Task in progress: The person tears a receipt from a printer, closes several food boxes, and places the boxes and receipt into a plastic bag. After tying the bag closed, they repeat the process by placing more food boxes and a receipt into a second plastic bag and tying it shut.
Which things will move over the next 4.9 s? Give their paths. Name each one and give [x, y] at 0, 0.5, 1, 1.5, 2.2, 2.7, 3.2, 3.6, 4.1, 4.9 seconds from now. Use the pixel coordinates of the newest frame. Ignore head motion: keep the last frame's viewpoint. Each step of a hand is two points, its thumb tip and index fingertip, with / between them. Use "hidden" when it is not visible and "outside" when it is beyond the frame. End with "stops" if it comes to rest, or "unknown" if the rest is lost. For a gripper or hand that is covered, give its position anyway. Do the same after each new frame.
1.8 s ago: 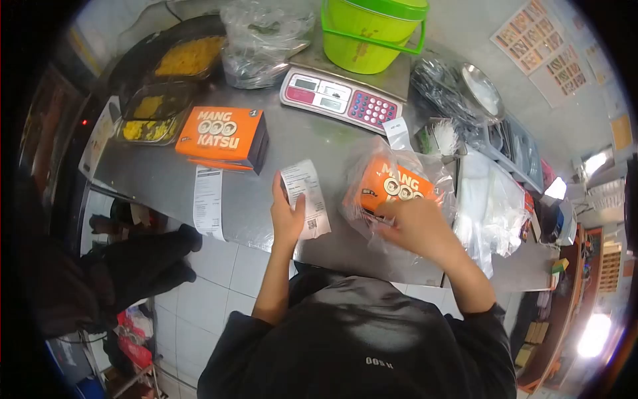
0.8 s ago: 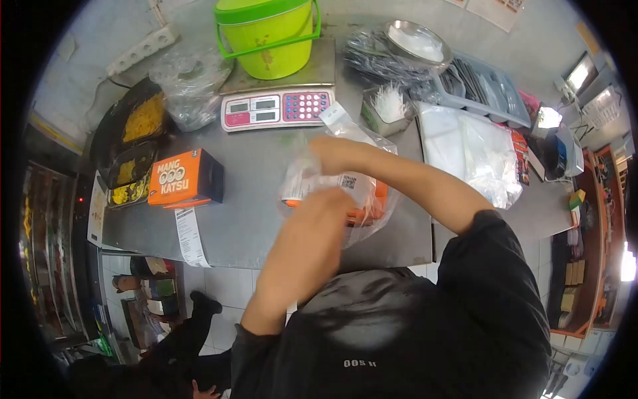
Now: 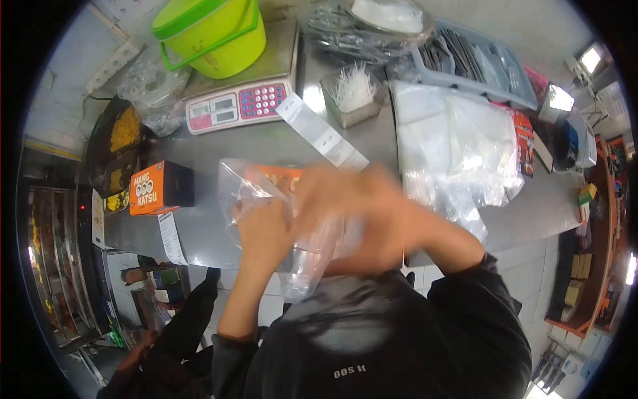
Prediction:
orange Mang Katsu food box: [289, 198] [275, 195] [251, 219] [268, 228] [259, 221] [259, 221] [300, 222] [304, 211] [206, 158] [287, 243]
clear plastic carrier bag: [287, 217] [247, 208] [247, 228] [254, 240] [230, 217] [271, 206] [282, 246] [276, 234] [176, 145] [287, 261]
printed receipt with QR code: [283, 220] [281, 248] stops
strip of white sticker labels: [321, 134] [312, 144] [328, 162] stops
small white order sticker: [289, 106] [283, 114] hidden hidden [285, 140] stops
left hand: [308, 215]/[284, 198] [243, 241]/[208, 220] [207, 196]/[198, 187] [192, 217]/[192, 215] [155, 176]/[152, 148] [246, 196]/[237, 167] [270, 247]/[268, 196] [300, 226]/[309, 200] [193, 169]/[194, 153] [263, 260]/[264, 252]
right hand: [318, 242]/[316, 235] [304, 123]/[302, 115] [338, 263]/[302, 255] [296, 236]/[268, 217] [349, 241]/[338, 220] [298, 226]/[274, 126] [273, 252]/[256, 236] [260, 236]/[237, 219] [311, 201]/[343, 236] [262, 204]/[270, 201]

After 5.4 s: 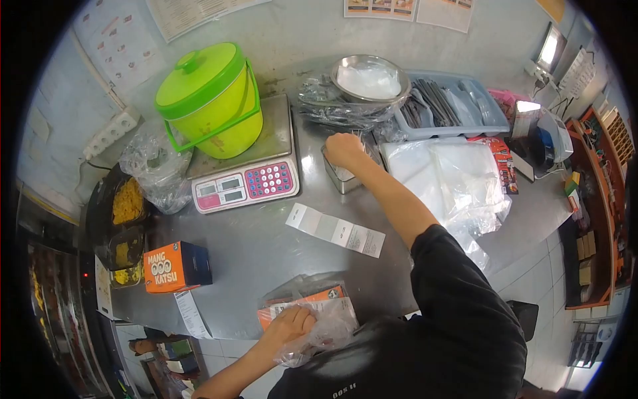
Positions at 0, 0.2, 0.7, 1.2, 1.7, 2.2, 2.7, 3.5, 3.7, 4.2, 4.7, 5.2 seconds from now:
orange Mang Katsu food box: [304, 311] [305, 313] [308, 317] [305, 316] [303, 313] [303, 313] [303, 313] [303, 313] [303, 313] [303, 313] [303, 313] [299, 274]
clear plastic carrier bag: [311, 319] [311, 322] [314, 325] [316, 329] [320, 328] [321, 325] [308, 301] [308, 330] [309, 332] [309, 333] [298, 324] [288, 291]
white zip tie: hidden hidden [348, 147] [359, 133] [308, 323] [310, 321] [296, 332] [308, 326] [308, 329] [304, 325] [302, 325] hidden
left hand: [316, 339]/[311, 320] [316, 336]/[311, 320] [307, 337]/[309, 325] [306, 343]/[307, 337] [304, 344]/[305, 334] [304, 339]/[306, 328] [308, 318]/[306, 314] [308, 339]/[302, 335] [309, 339]/[302, 336] [312, 344]/[305, 335] [303, 338]/[299, 330] [287, 302]/[283, 295]
right hand: [331, 154]/[332, 152] [327, 155]/[328, 155] [347, 148]/[350, 147] [362, 136]/[360, 133] [315, 323]/[312, 317] [322, 330]/[315, 321] [311, 348]/[301, 341] [317, 331]/[315, 328] [317, 334]/[314, 331] [309, 325]/[301, 320] [324, 324]/[318, 322] [312, 348]/[313, 346]

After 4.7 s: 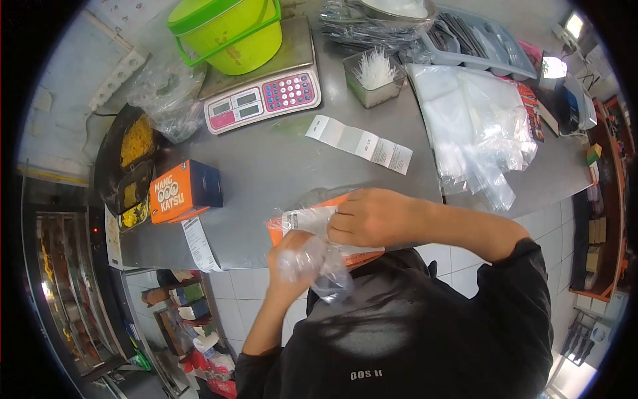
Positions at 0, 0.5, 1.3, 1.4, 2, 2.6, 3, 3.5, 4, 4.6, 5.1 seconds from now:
orange Mang Katsu food box: [321, 227] [321, 180] [320, 219] [320, 219] [320, 219] [314, 228] [319, 221] [327, 151] stops
clear plastic carrier bag: [315, 244] [307, 202] [322, 232] [322, 232] [322, 232] [314, 236] [323, 228] [328, 144] stops
strip of white sticker labels: [359, 144] [359, 144] [342, 150] [338, 148] [327, 166] [306, 117] stops
small white order sticker: [317, 127] [317, 127] [312, 117] [309, 112] [321, 109] hidden hidden hidden hidden hidden hidden
clear plastic carrier bag: hidden hidden hidden hidden hidden hidden [502, 97] [550, 103] [555, 157] [481, 158] [452, 141]
left hand: [322, 255]/[318, 244] [307, 205]/[301, 197] [315, 137]/[315, 141] [311, 136]/[309, 141] [296, 149]/[293, 150] [245, 209]/[256, 203] [305, 206]/[317, 202] [395, 174]/[397, 169] [463, 159]/[462, 143] [415, 140]/[447, 146] [419, 162]/[424, 163]
right hand: [348, 233]/[342, 230] [333, 265]/[334, 263] [329, 121]/[330, 107] [325, 116]/[323, 106] [330, 111]/[329, 106] [331, 237]/[301, 206] [457, 115]/[467, 105] [574, 76]/[573, 79] [605, 155]/[605, 129] [506, 149]/[500, 145] [462, 92]/[456, 80]

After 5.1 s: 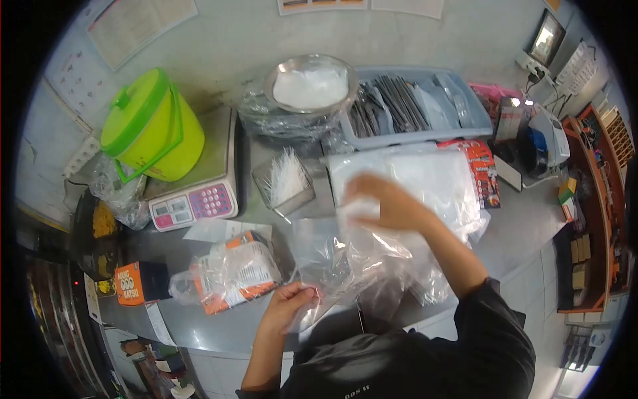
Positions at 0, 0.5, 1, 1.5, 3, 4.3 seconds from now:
clear plastic carrier bag: [344, 269] [334, 272] [320, 258] [318, 261] [347, 310] [177, 310]
small clear plastic pouch: hidden [307, 89] [325, 19] [309, 87] hidden hidden
left hand: [308, 292]/[318, 289] [301, 300]/[307, 291] [304, 287]/[303, 272] [303, 288]/[303, 276] [226, 372]/[241, 385] [146, 342]/[154, 344]
right hand: [353, 218]/[348, 202] [314, 85]/[316, 81] outside [314, 79]/[314, 74] [402, 266]/[407, 255] [169, 296]/[163, 286]

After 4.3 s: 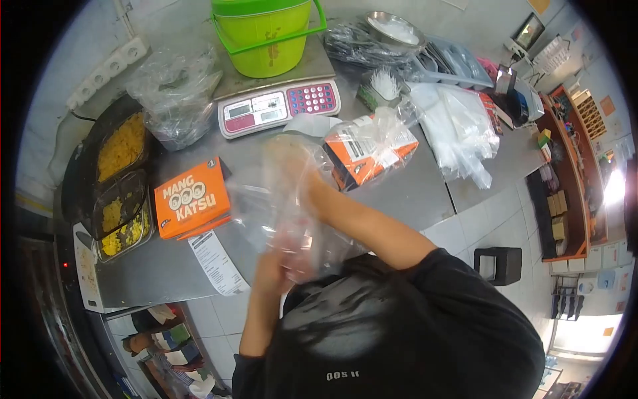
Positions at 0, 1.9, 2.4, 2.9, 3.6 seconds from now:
orange Mang Katsu food box: [371, 150] hidden hidden hidden [573, 192]
clear plastic carrier bag: [375, 143] hidden hidden hidden [575, 190]
clear plastic carrier bag: [284, 209] [312, 181] hidden hidden hidden

